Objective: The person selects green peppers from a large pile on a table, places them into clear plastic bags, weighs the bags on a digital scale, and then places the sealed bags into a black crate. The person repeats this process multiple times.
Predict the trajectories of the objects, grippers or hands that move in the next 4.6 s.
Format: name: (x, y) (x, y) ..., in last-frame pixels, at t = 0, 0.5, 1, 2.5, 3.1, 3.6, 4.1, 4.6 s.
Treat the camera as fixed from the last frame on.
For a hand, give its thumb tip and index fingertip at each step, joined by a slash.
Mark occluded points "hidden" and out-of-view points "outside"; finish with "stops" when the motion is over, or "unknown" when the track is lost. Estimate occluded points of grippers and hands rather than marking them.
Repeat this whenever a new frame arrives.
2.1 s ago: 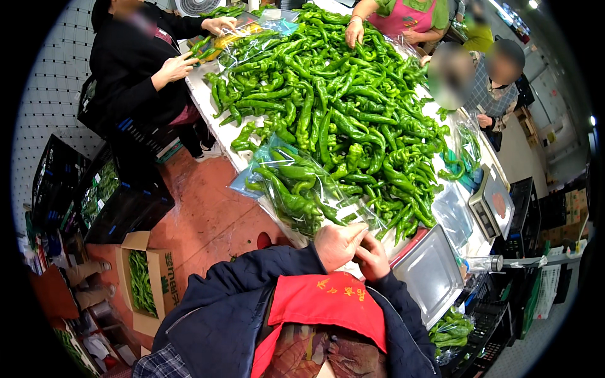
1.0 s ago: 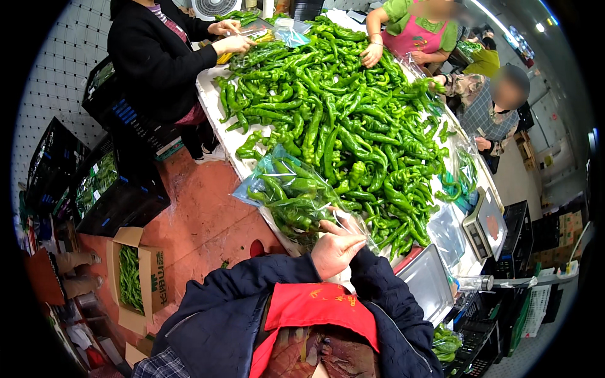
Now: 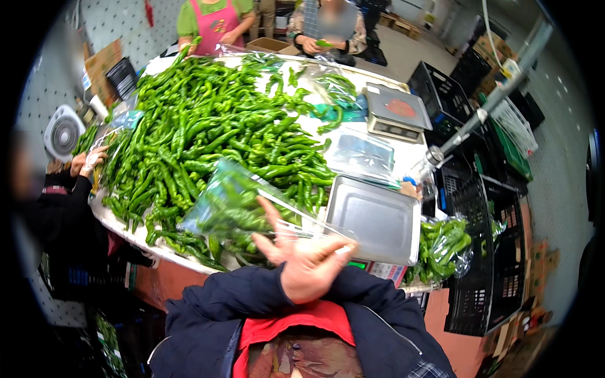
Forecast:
clear plastic bag of green peppers: (233, 212) (382, 217) (380, 226) (380, 226) (377, 229) (379, 230) (380, 232) (384, 230)
long green pepper: hidden hidden hidden hidden (231, 214) (317, 250) (387, 332) (368, 296)
left hand: (348, 254)/(354, 248) (393, 300)/(398, 289) (326, 233)/(331, 223) (278, 207)/(274, 198) (240, 214)/(230, 214) (279, 243)/(286, 246) (349, 306)/(365, 290) (357, 290)/(360, 285)
right hand: (265, 236)/(275, 200) (357, 254)/(385, 235) (365, 289)/(381, 271) (400, 308)/(399, 304) (358, 300)/(353, 298) (323, 295)/(329, 274) (369, 342)/(370, 332) (358, 310)/(373, 294)

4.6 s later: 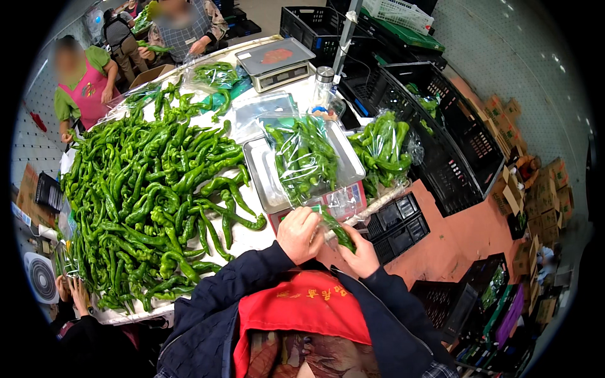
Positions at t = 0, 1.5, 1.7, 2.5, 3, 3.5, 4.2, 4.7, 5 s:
clear plastic bag of green peppers: (305, 163) (303, 157) (302, 159) (299, 166) (303, 167) (293, 181) (300, 149) (303, 157) (300, 161)
long green pepper: (337, 230) (303, 162) (302, 162) (302, 162) hidden hidden hidden hidden hidden
left hand: (320, 230)/(318, 224) (319, 246)/(329, 232) (314, 248)/(325, 235) (311, 275)/(309, 255) (276, 236)/(271, 208) (213, 129)/(244, 115) (263, 201)/(262, 177) (276, 255)/(274, 261) (272, 259)/(274, 263)
right hand: (341, 248)/(344, 226) (295, 196)/(305, 196) (292, 198)/(304, 201) (337, 251)/(345, 246) (351, 212)/(350, 192) (411, 135)/(389, 119) (363, 193)/(357, 183) (355, 252)/(360, 238) (297, 259)/(294, 255)

